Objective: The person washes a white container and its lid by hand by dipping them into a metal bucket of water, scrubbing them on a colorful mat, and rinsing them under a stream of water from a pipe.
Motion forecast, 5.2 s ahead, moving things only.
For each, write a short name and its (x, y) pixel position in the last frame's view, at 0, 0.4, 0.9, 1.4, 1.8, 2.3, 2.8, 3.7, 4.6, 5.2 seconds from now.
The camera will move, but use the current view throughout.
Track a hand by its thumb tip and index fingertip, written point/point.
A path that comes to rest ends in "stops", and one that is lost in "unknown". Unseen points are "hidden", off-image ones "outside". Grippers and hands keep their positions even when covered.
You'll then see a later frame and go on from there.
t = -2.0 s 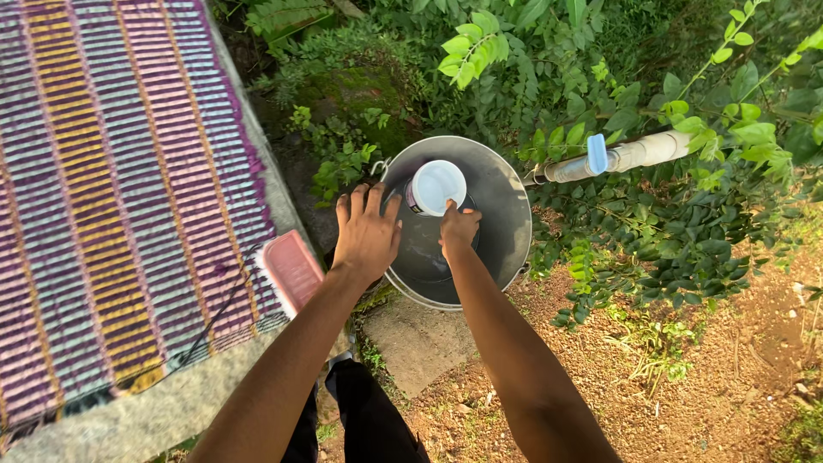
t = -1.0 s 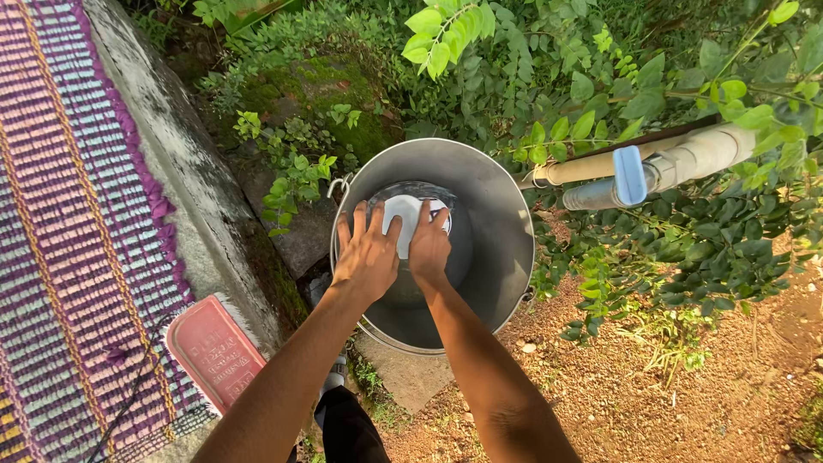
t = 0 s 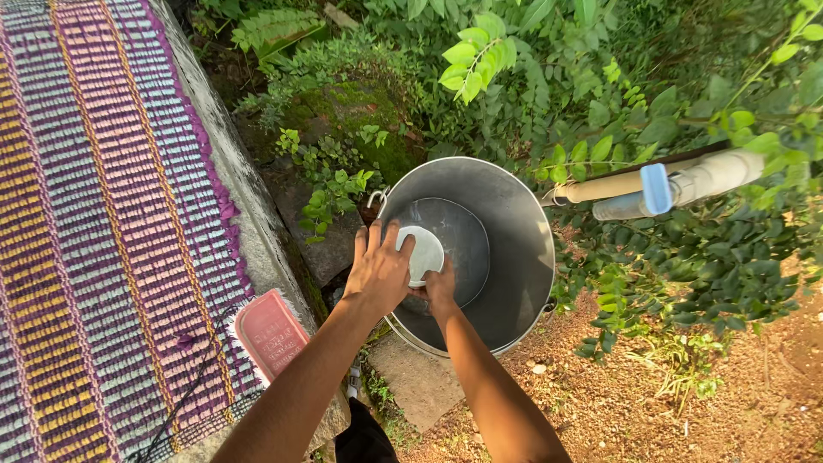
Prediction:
white plastic tub with purple label: (417, 255) (448, 232) (341, 209) (115, 287) (89, 290) (84, 294) (21, 265) (44, 288) (38, 271) outside
left hand: (402, 270)/(406, 238) (388, 262)/(393, 227) (189, 284)/(164, 245) (99, 296)/(74, 254) (98, 296)/(72, 255) (112, 297)/(75, 248) (76, 277)/(17, 239) outside outside outside
right hand: (425, 277)/(440, 251) (463, 260)/(475, 226) (377, 234)/(376, 185) (165, 268)/(112, 212) (132, 267)/(87, 221) (98, 264)/(58, 219) (58, 224)/(4, 178) (192, 214)/(197, 194) (209, 190)/(231, 146) (171, 194)/(115, 140)

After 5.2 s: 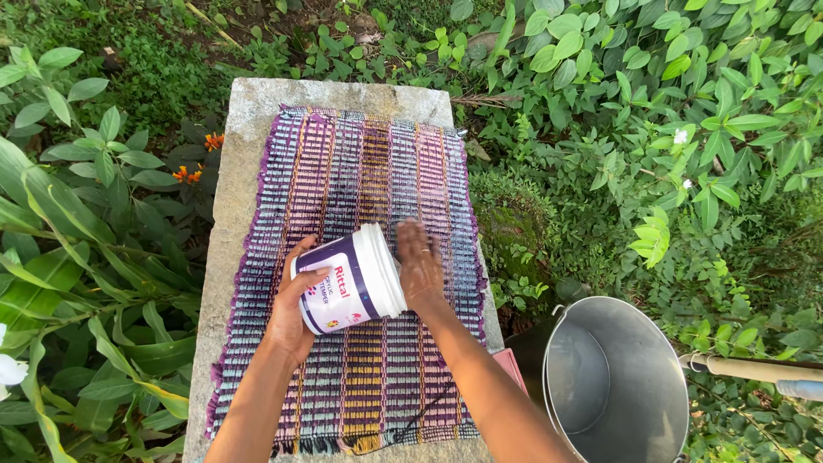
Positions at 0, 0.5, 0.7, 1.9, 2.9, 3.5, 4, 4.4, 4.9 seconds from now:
white plastic tub with purple label: (348, 279) (350, 256) (352, 233) (554, 257) (548, 376) (539, 375) (523, 369) (560, 377) (579, 341)
left hand: (324, 275)/(311, 238) (330, 254)/(307, 218) (340, 226)/(298, 200) (460, 270)/(456, 268) (538, 360)/(541, 346) (535, 362)/(538, 348) (541, 364)/(545, 350) (553, 352)/(560, 333) (538, 305)/(514, 278)
right hand: (400, 253)/(399, 212) (384, 239)/(424, 204) (357, 260)/(352, 240) (578, 284)/(594, 272) (544, 374)/(556, 354) (524, 376)/(541, 357) (536, 393)/(545, 374) (573, 404)/(582, 383) (609, 376)/(616, 340)

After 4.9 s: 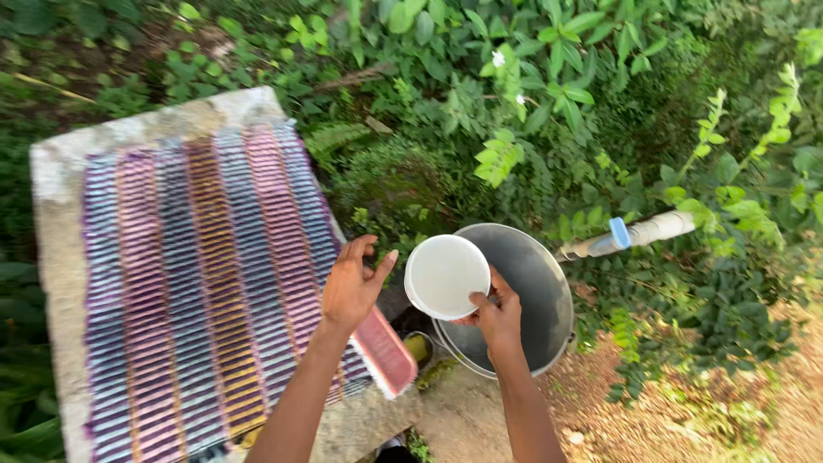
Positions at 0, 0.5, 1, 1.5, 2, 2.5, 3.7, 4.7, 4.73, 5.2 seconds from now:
white plastic tub with purple label: (446, 277) (306, 312) (258, 306) (243, 271) (221, 244) (209, 239) (209, 234) (207, 231) (206, 232) (214, 236)
left hand: (390, 260)/(370, 243) (263, 298)/(268, 281) (211, 301)/(215, 290) (204, 248)/(202, 246) (213, 265)/(193, 222) (202, 223)/(168, 203) (197, 252)/(191, 211) (147, 222)/(183, 219) (148, 223)/(183, 220) (165, 219)/(197, 214)
right hand: (474, 296)/(477, 264) (336, 324)/(337, 288) (290, 308)/(286, 281) (273, 264)/(263, 234) (241, 230)/(230, 204) (225, 221)/(213, 200) (216, 213)/(210, 194) (255, 199)/(250, 199) (262, 200)/(257, 202) (280, 228)/(286, 196)

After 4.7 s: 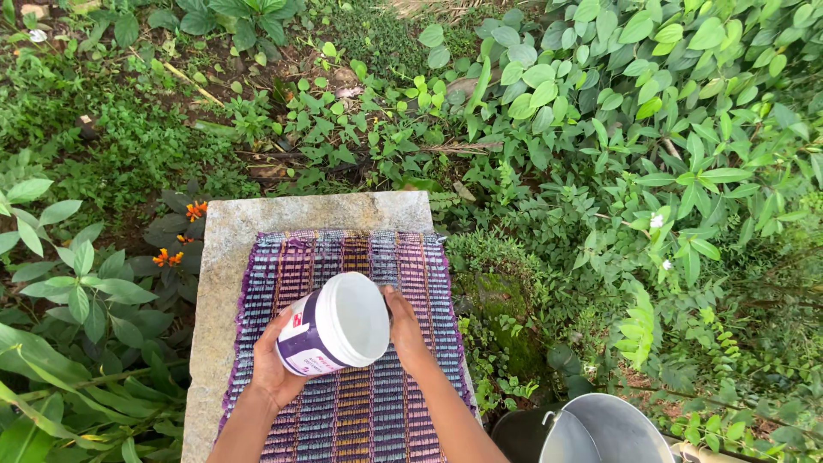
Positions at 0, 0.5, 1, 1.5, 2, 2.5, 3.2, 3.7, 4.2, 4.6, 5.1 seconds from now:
white plastic tub with purple label: (332, 327) (340, 336) (363, 337) (355, 334) (354, 333) (344, 327) (355, 333) (354, 347) (350, 394) (358, 410) (378, 381)
left hand: (283, 309)/(310, 302) (303, 313)/(325, 300) (331, 309)/(351, 297) (323, 309)/(340, 294) (321, 309)/(338, 294) (311, 302)/(328, 290) (326, 309)/(332, 292) (327, 324)/(334, 304) (324, 378)/(324, 361) (335, 401)/(317, 368) (378, 393)/(322, 353)
right hand: (388, 295)/(378, 289) (387, 316)/(402, 282) (376, 341)/(398, 295) (381, 351)/(405, 299) (374, 339)/(396, 291) (378, 349)/(385, 300) (377, 363)/(380, 312) (391, 358)/(392, 334) (393, 395)/(393, 361) (399, 416)/(400, 376) (412, 379)/(392, 386)

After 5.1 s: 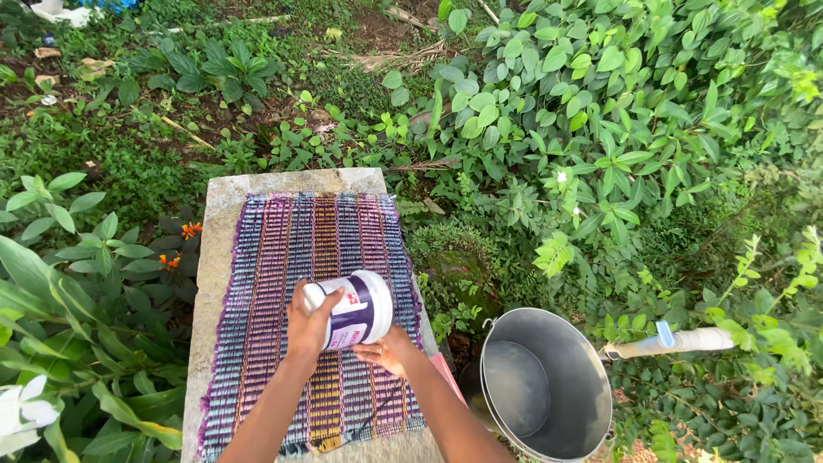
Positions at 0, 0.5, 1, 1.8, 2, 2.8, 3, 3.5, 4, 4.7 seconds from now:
white plastic tub with purple label: (347, 310) (375, 306) (500, 348) (519, 401) (510, 406) (507, 411) (486, 403) (508, 379) (488, 330) (341, 388)
left hand: (341, 294)/(301, 281) (373, 299)/(330, 266) (442, 358)/(425, 339) (485, 413)/(484, 386) (483, 415)/(483, 387) (479, 414)/(480, 384) (479, 407)/(481, 380) (471, 380)/(476, 367) (359, 381)/(344, 348) (347, 417)/(335, 372)
right hand: (378, 320)/(362, 329) (392, 316)/(381, 317) (513, 366)/(522, 366) (509, 402)/(515, 384) (505, 406)/(505, 389) (497, 415)/(502, 391) (496, 412)/(510, 390) (520, 398)/(533, 389) (515, 350)/(519, 326) (361, 379)/(352, 342)

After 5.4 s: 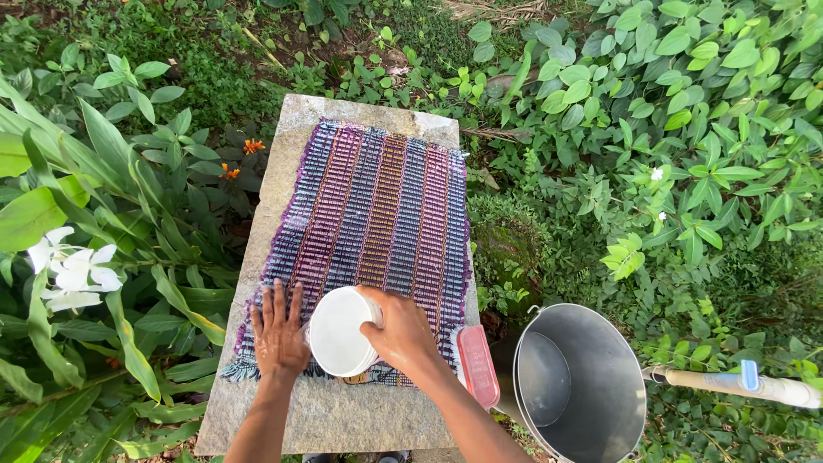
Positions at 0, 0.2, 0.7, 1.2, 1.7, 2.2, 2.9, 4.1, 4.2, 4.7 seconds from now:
white plastic tub with purple label: (347, 332) (342, 336) (348, 335) (357, 332) (374, 290) (385, 317) (392, 244) (400, 245) (386, 277) (376, 269)
left hand: (311, 324)/(297, 280) (309, 324)/(288, 283) (320, 321)/(291, 278) (312, 321)/(291, 287) (330, 301)/(310, 272) (340, 303)/(331, 267) (350, 298)/(335, 270) (352, 296)/(339, 274) (348, 298)/(337, 274) (345, 293)/(333, 267)
right hand: (366, 327)/(361, 288) (357, 330)/(355, 290) (358, 327)/(361, 291) (360, 320)/(364, 291) (373, 275)/(388, 248) (373, 292)/(387, 270) (389, 217)/(406, 201) (381, 221)/(394, 207) (374, 240)/(390, 231) (378, 212)/(393, 224)

